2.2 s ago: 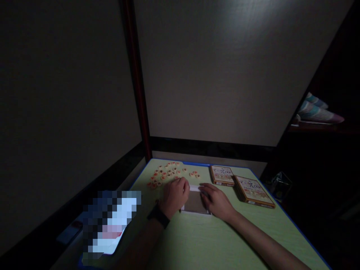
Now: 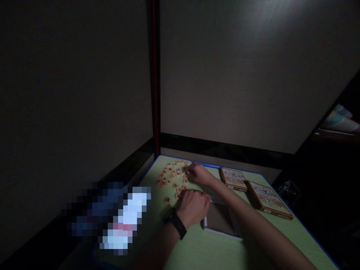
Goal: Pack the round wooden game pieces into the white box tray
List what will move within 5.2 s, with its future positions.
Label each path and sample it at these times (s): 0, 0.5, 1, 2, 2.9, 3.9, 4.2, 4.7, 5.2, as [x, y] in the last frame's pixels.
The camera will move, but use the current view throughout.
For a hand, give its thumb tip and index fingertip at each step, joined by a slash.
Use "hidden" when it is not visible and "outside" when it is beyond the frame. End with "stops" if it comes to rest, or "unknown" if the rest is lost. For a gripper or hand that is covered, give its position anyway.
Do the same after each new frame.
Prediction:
round wooden game piece: hidden hidden hidden [208, 184] [214, 209] [212, 202] stops
round wooden game piece: hidden hidden hidden hidden [218, 209] [221, 200] [222, 198] [220, 200] [220, 201]
left hand: [207, 197]/[204, 202] [206, 198]/[203, 202] [203, 207]/[204, 209] [201, 194]/[200, 194] [204, 199]/[207, 201] [206, 203]/[208, 204] [211, 209]/[209, 202] [211, 207]/[208, 203] [210, 206]/[208, 204]
right hand: [191, 174]/[187, 175] [182, 174]/[174, 173] [170, 166]/[167, 167] [212, 187]/[204, 188] [224, 214]/[210, 205] [215, 206]/[211, 202] [223, 203]/[219, 197] [220, 204]/[216, 200] [222, 207]/[217, 203]

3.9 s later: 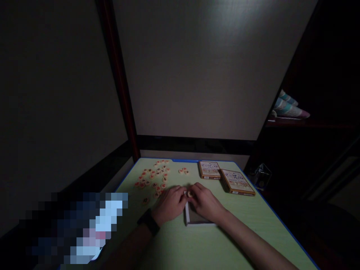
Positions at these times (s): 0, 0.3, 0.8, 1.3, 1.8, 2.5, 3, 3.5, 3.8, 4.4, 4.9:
round wooden game piece: [197, 191] [198, 189] [196, 191] [196, 192] [195, 193] [188, 196] stops
left hand: [183, 196]/[187, 197] [188, 201]/[187, 195] [189, 199]/[187, 196] [188, 199]/[187, 197] [185, 201]/[186, 199] [184, 193]/[184, 198] [184, 194]/[185, 199] [183, 194]/[185, 198] [180, 192]/[184, 190] [157, 174]/[161, 170] [151, 172]/[155, 169]
right hand: [192, 198]/[188, 194] [199, 193]/[195, 188] [196, 194]/[193, 191] [198, 197]/[193, 194] [198, 197]/[193, 195] [187, 202]/[184, 195] [188, 201]/[184, 196] [188, 199]/[184, 194] [188, 199]/[184, 193] [202, 179]/[201, 180] [204, 178]/[202, 181]

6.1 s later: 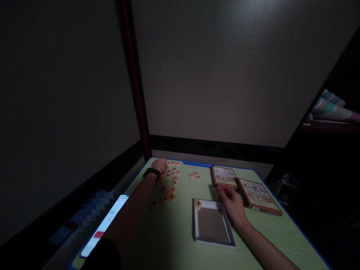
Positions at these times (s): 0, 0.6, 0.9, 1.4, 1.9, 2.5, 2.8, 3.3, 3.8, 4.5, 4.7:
round wooden game piece: hidden hidden hidden [191, 183] [208, 199] [210, 199] [211, 199] [204, 207] [203, 206] [200, 203] hidden
round wooden game piece: hidden hidden hidden hidden [205, 196] [205, 197] [202, 191] [196, 189] [196, 191] [197, 190] [201, 197]
left hand: [166, 166]/[165, 165] [172, 181]/[173, 181] [175, 181]/[174, 180] [190, 185]/[193, 180] [213, 205]/[207, 194] [210, 207]/[206, 194] [204, 197]/[202, 188] [198, 193]/[199, 187] [198, 195]/[200, 189] [198, 196]/[200, 189] [205, 204]/[206, 189]
right hand: [218, 187]/[216, 190] [218, 187]/[216, 190] [218, 187]/[215, 190] [217, 188]/[215, 187] [212, 204]/[207, 199] [213, 203]/[209, 198] [213, 203]/[208, 198] [210, 210]/[199, 208] [208, 209]/[199, 205] [208, 206]/[202, 202] [209, 204]/[200, 195]

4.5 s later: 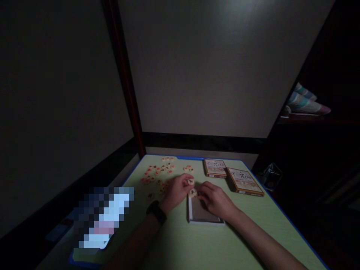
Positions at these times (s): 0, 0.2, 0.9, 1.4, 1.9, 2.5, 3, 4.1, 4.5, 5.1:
round wooden game piece: [191, 181] [194, 187] [193, 192] [195, 194] [196, 194] stops
left hand: [191, 187]/[194, 180] [199, 193]/[199, 179] [191, 196]/[197, 192] [192, 195]/[197, 193] [192, 195]/[197, 192] [192, 196]/[196, 193] [191, 190]/[193, 185] [185, 189]/[187, 187] [185, 190]/[187, 191] [187, 189]/[189, 186]
right hand: [201, 195]/[196, 192] [202, 192]/[194, 185] [199, 196]/[197, 196] [199, 196]/[196, 194] [200, 196]/[196, 196] [203, 196]/[197, 195] [208, 182]/[203, 181] [177, 166]/[173, 169] [165, 168]/[164, 169] [161, 176]/[156, 176]

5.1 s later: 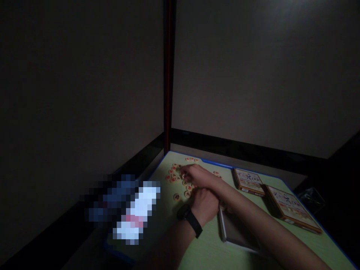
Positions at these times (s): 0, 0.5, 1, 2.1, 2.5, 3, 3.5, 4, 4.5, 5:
round wooden game piece: hidden hidden [193, 174] [227, 218] [228, 216] [226, 216] stops
round wooden game piece: hidden hidden hidden [236, 215] hidden hidden hidden hidden [230, 223] [232, 226]
right hand: [187, 177]/[182, 176] [186, 186]/[183, 184] [195, 178]/[190, 172] [238, 222]/[231, 217] [233, 224]/[226, 217] [231, 223]/[220, 213] [229, 221]/[221, 210] [227, 221]/[217, 214] [233, 228]/[228, 224] [237, 232]/[231, 237]

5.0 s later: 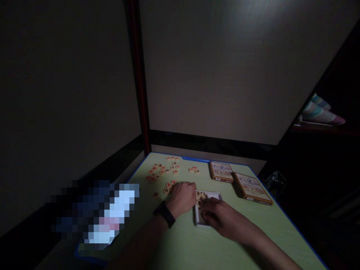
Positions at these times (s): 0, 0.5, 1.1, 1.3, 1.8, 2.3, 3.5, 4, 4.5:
round wooden game piece: [204, 211] [205, 212] [210, 205] [210, 205] [209, 205] [209, 205] [199, 206] stops
left hand: [192, 191]/[193, 193] [192, 191]/[194, 194] [203, 204]/[195, 192] [205, 208]/[196, 194] [200, 207]/[196, 195] [200, 209]/[197, 194] [192, 190]/[196, 196] stops
right hand: [208, 216]/[204, 221] [207, 215]/[202, 219] [213, 208]/[209, 210] [215, 208]/[211, 210] [215, 211]/[211, 215] [216, 212]/[211, 216] [202, 207]/[196, 205] stops

